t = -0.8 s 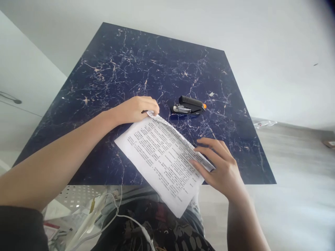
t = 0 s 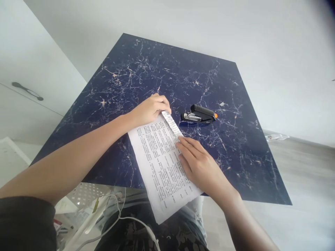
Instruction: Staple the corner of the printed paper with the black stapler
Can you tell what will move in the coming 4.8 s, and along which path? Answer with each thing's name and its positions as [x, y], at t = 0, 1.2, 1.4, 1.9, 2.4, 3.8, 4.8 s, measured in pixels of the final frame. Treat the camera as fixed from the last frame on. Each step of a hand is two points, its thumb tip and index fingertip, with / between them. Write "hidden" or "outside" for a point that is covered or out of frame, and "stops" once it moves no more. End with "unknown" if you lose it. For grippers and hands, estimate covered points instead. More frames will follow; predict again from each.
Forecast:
printed paper: [164, 166] [148, 158] [147, 158] [150, 162] [149, 168] [152, 168] [147, 174]
black stapler: [199, 116] [199, 116] [198, 112] [191, 119] [189, 121] [200, 121] [194, 119]
left hand: [163, 109]/[170, 115] [170, 125]/[171, 119] [169, 125]/[172, 119] [169, 126]/[170, 117] [172, 126]/[176, 122] [172, 119]/[174, 119] [163, 130]/[162, 126]
right hand: [183, 157]/[174, 145] [186, 132]/[180, 126] [194, 111]/[189, 102] [189, 119]/[185, 113] [182, 123]/[178, 117] [190, 126]/[191, 123] [191, 121]/[198, 121]

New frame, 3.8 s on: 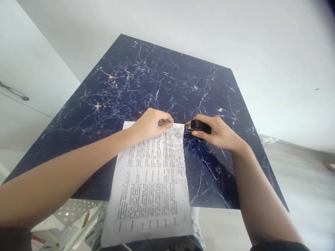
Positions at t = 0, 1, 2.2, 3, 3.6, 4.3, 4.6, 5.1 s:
printed paper: [151, 178] [146, 185] [155, 184] [157, 183] [160, 183] [160, 184] [160, 185] [158, 177]
black stapler: [199, 127] [194, 125] [189, 126] [186, 128] [183, 126] [180, 127] [182, 125] [204, 118]
left hand: [172, 125]/[174, 125] [163, 136]/[161, 132] [171, 132]/[172, 132] [170, 131]/[172, 131] [170, 130]/[172, 129] [170, 130]/[172, 130] [170, 130]/[172, 131] [168, 128]/[170, 129]
right hand: [191, 134]/[192, 130] [192, 128]/[199, 128] [181, 133]/[184, 131] [177, 131]/[183, 133] [182, 116]/[179, 129] [177, 120]/[177, 128] [181, 117]/[179, 128] [212, 104]/[208, 118]

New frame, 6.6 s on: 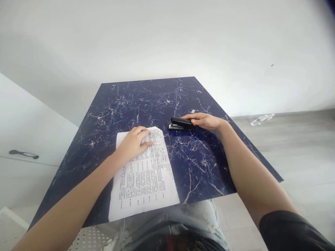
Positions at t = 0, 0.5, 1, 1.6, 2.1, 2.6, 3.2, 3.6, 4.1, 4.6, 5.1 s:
printed paper: [143, 172] [145, 169] [144, 169] [144, 169] [144, 169] [144, 169] [144, 169] [144, 169] [147, 169] [150, 169] [157, 163]
black stapler: [182, 124] [181, 124] [168, 122] [168, 122] [170, 122] [164, 126] [152, 147] [153, 147] [155, 147] [157, 147] [163, 137]
small strip of staples: hidden hidden hidden hidden hidden hidden [111, 123] [111, 124] [113, 123] [120, 122] hidden
left hand: [151, 141]/[152, 133] [154, 141]/[151, 129] [144, 128]/[145, 121] [120, 126]/[119, 119] [108, 122]/[111, 118] [117, 118]/[119, 116] [110, 119]/[110, 119] [110, 120]/[111, 121] [112, 120]/[113, 120] [120, 117]/[122, 118] [143, 132]/[143, 131]
right hand: [189, 121]/[180, 121] [190, 125]/[181, 119] [173, 124]/[163, 120] [178, 123]/[164, 118] [170, 127]/[167, 121] [163, 132]/[162, 126] [153, 153]/[149, 148] [154, 152]/[151, 149] [158, 150]/[156, 150] [162, 149]/[160, 149] [165, 141]/[165, 140]

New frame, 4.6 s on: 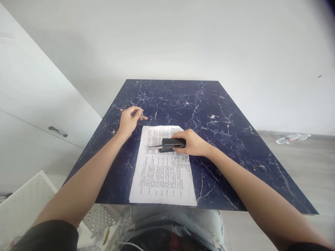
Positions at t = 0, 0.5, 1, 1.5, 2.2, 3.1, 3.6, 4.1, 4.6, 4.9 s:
printed paper: [163, 165] [170, 160] [171, 160] [171, 160] [171, 160] [171, 160] [171, 160] [171, 160] [193, 164] [216, 160]
black stapler: [173, 144] [179, 136] [179, 136] [179, 136] [178, 137] [178, 136] [184, 133] [175, 145] [191, 148] [218, 146]
left hand: [142, 110]/[143, 112] [161, 128]/[162, 127] [164, 130]/[166, 130] [165, 133]/[166, 133] [165, 133]/[167, 132] [169, 140]/[168, 138] [162, 139]/[167, 132] [167, 153]/[172, 137] [154, 121]/[155, 121] [152, 118]/[154, 121]
right hand: [177, 148]/[175, 147] [181, 141]/[181, 139] [181, 140]/[182, 139] [181, 140]/[182, 139] [181, 141]/[181, 140] [181, 141]/[181, 140] [182, 139]/[186, 137] [175, 151]/[174, 147] [191, 152]/[193, 150] [229, 125]/[217, 122]

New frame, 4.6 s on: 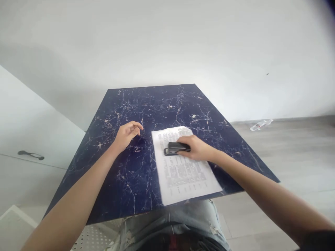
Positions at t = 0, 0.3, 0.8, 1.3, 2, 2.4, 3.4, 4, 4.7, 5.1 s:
printed paper: [182, 163] [201, 155] [163, 159] [135, 171] [172, 161] stops
black stapler: [177, 149] [201, 142] [162, 144] [132, 152] [171, 147] [168, 145] [167, 140] [170, 130] [166, 143] [170, 142]
left hand: [140, 129]/[141, 128] [138, 126]/[140, 129] [75, 112]/[82, 117] [86, 112]/[89, 118] [156, 155]/[159, 141] [157, 155]/[159, 140] [144, 132]/[150, 123] [140, 125]/[143, 127] [165, 151]/[161, 136] [128, 122]/[129, 122]
right hand: [178, 153]/[180, 151] [205, 123]/[197, 121] [144, 134]/[147, 120] [121, 143]/[116, 136] [176, 140]/[170, 137] [172, 149]/[170, 145] [169, 144]/[162, 139] [170, 135]/[169, 132] [163, 145]/[152, 143] [187, 120]/[190, 118]

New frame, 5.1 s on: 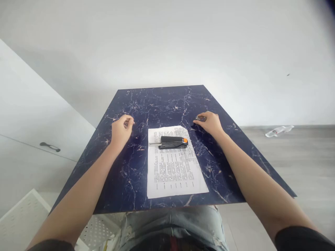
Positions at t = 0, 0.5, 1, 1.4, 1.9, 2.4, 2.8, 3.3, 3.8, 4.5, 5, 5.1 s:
black stapler: [173, 142] [173, 142] [173, 142] [173, 142] [173, 142] [173, 142] [173, 142] [173, 142] [173, 142] [169, 145] [172, 143] [178, 131]
small strip of staples: [130, 123] [132, 124] [142, 121] hidden hidden hidden hidden hidden hidden hidden hidden hidden
left hand: [134, 121]/[135, 120] [132, 125]/[133, 125] [143, 124]/[142, 121] [153, 132]/[153, 128] [157, 146]/[159, 143] [158, 144]/[159, 142] [159, 143]/[160, 140] [160, 145]/[161, 142] [158, 146]/[160, 144] [161, 149]/[161, 145] [160, 144]/[160, 140] [156, 136]/[157, 132]
right hand: [193, 121]/[196, 118] [196, 116]/[200, 111] [194, 115]/[193, 112] [192, 118]/[191, 116] [188, 122]/[185, 123] [187, 123]/[183, 125] [187, 123]/[183, 125] [187, 123]/[183, 126] [187, 123]/[184, 125] [169, 152]/[167, 148] [172, 145]/[173, 142] [179, 134]/[181, 133]

